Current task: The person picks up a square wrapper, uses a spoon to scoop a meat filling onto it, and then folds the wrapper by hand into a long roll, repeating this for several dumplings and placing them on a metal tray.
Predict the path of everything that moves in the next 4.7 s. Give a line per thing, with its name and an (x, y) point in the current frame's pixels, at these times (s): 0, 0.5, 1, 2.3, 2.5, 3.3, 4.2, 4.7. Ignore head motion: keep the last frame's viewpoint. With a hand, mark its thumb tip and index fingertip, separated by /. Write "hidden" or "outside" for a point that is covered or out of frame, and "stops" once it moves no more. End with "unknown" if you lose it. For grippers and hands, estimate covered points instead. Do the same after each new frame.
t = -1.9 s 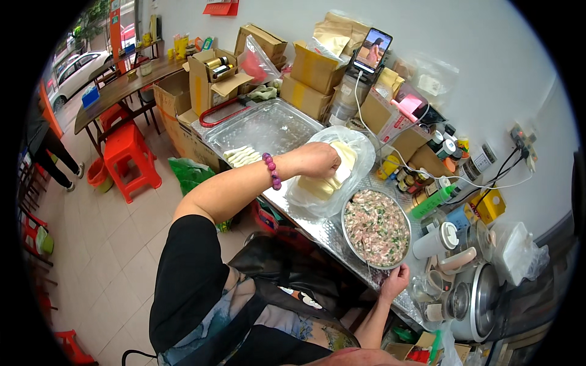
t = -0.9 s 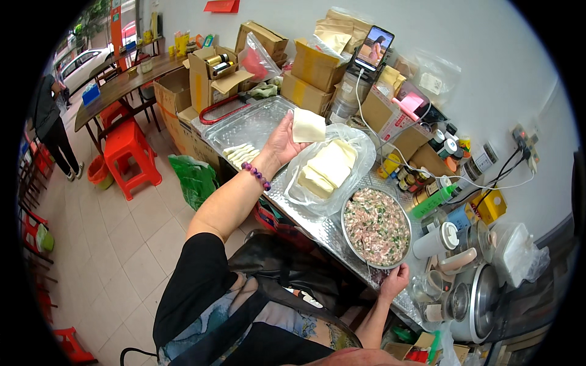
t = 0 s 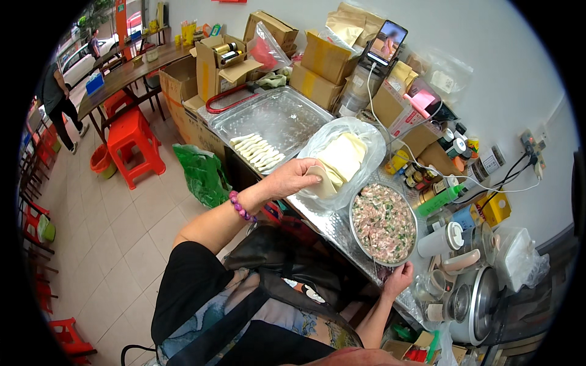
square dough wrapper: (320, 180) (322, 202) (320, 190) (327, 228) (332, 230) (333, 231) (337, 237) (337, 236)
metal spoon: (372, 254) (372, 254) (372, 254) (378, 255) (378, 256) (400, 253) (376, 258) (397, 247)
left hand: (321, 180)/(327, 177) (314, 182)/(330, 185) (303, 168)/(328, 169) (322, 213)/(335, 214) (325, 214)/(339, 217) (325, 215)/(340, 217) (333, 221)/(346, 224) (331, 219)/(346, 223)
right hand: (403, 261)/(402, 259) (404, 261)/(402, 260) (406, 271)/(403, 271) (376, 263)/(383, 260) (376, 261)/(380, 258) (399, 260)/(402, 254) (372, 270)/(375, 265) (395, 261)/(397, 255)

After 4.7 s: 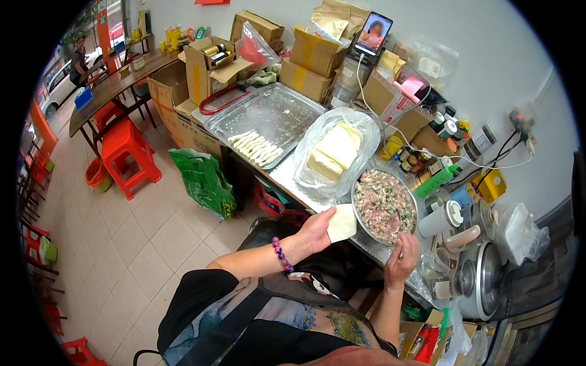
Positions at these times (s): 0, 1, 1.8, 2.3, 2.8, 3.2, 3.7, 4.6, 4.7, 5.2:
metal spoon: (400, 229) (378, 237) (372, 232) (373, 234) (349, 232) (368, 246) (368, 230) (341, 226) (334, 231) (344, 232)
right hand: (400, 241)/(401, 235) (382, 247)/(381, 242) (389, 246)/(382, 242) (390, 246)/(384, 241) (349, 261)/(352, 250) (375, 259)/(378, 250) (381, 248)/(378, 243) (346, 257)/(348, 247) (339, 260)/(340, 249) (373, 247)/(367, 243)

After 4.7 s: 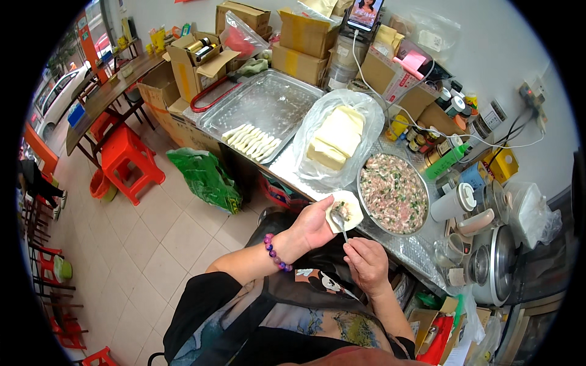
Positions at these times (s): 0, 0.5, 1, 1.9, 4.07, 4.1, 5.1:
square dough wrapper: (344, 211) (349, 210) (352, 218) (362, 215) (366, 235) (366, 235) (226, 134)
metal spoon: (341, 225) (351, 226) (359, 220) (382, 227) stops
left hand: (331, 195)/(349, 195) (335, 192)/(358, 195) (341, 198)/(362, 204) (347, 198)/(367, 199) (364, 231)/(378, 230) (363, 231)/(378, 229) (224, 123)/(223, 120)
right hand: (347, 256)/(348, 246) (382, 242)/(376, 237) (368, 250)/(371, 240) (387, 244)/(389, 236) (375, 237)/(383, 237) (376, 237)/(383, 236) (423, 230)/(423, 228)

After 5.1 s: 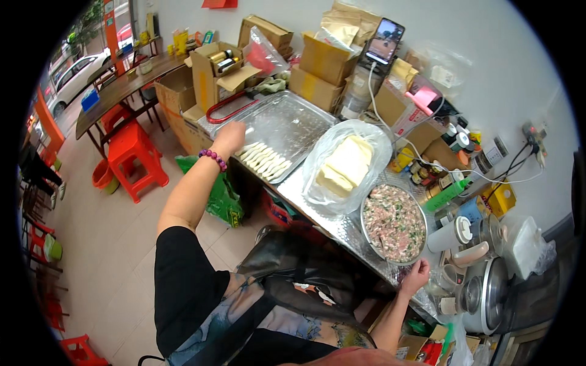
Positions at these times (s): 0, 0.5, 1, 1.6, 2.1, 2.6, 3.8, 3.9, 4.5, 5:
square dough wrapper: hidden hidden hidden hidden hidden hidden hidden hidden (358, 163) (345, 135)
left hand: (238, 137)/(238, 135) (241, 144)/(241, 143) (331, 167)/(339, 154) outside outside (369, 352)/(391, 344) (354, 172)/(351, 170) (354, 170)/(350, 170) (353, 173)/(351, 172) (337, 121)/(345, 123)

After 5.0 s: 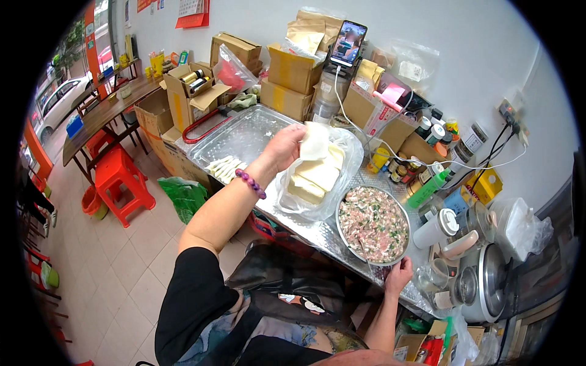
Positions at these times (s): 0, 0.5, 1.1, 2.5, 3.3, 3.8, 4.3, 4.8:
metal spoon: (365, 254) (365, 254) (365, 254) (365, 254) (365, 254) (372, 259) (378, 263) (368, 251)
square dough wrapper: (314, 142) (319, 174) (344, 228) (324, 265) (316, 271) (310, 264) (333, 264) (327, 265)
left hand: (304, 129)/(312, 130) (313, 156)/(324, 154) (332, 207)/(352, 213) (321, 244)/(340, 258) (317, 263)/(324, 262) (309, 256)/(320, 258) (331, 252)/(341, 252) (328, 257)/(339, 255)
right hand: (399, 257)/(398, 257) (400, 259)/(400, 257) (411, 260)/(411, 258) (318, 278)/(318, 273) (237, 337)/(224, 321) (315, 307)/(313, 285) (384, 284)/(391, 275) (365, 262)/(369, 254)

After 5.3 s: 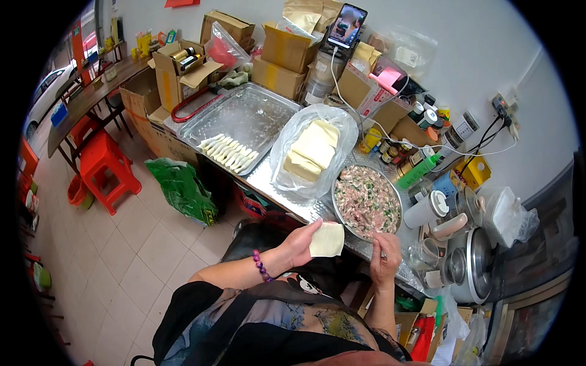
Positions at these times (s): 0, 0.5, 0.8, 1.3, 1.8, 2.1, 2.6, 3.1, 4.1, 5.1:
metal spoon: (375, 232) (371, 233) (361, 234) (356, 235) (373, 237) (377, 228) (362, 231) (360, 229) (357, 232) (358, 234)
square dough wrapper: (327, 240) (328, 243) (328, 242) (329, 238) (324, 239) (323, 238) (325, 226) (330, 233) stops
left hand: (320, 220)/(338, 225) (324, 227)/(337, 231) (323, 227)/(336, 230) (321, 218)/(338, 225) (321, 223)/(334, 226) (318, 222)/(334, 225) (312, 210)/(330, 211) (322, 217)/(337, 219) (321, 216)/(338, 219) (318, 215)/(334, 218)
right hand: (378, 240)/(377, 235) (369, 247)/(371, 240) (362, 248)/(364, 243) (358, 248)/(360, 242) (375, 244)/(377, 239) (376, 243)/(379, 235) (365, 245)/(366, 240) (368, 243)/(368, 238) (369, 244)/(366, 239) (376, 237)/(372, 235)

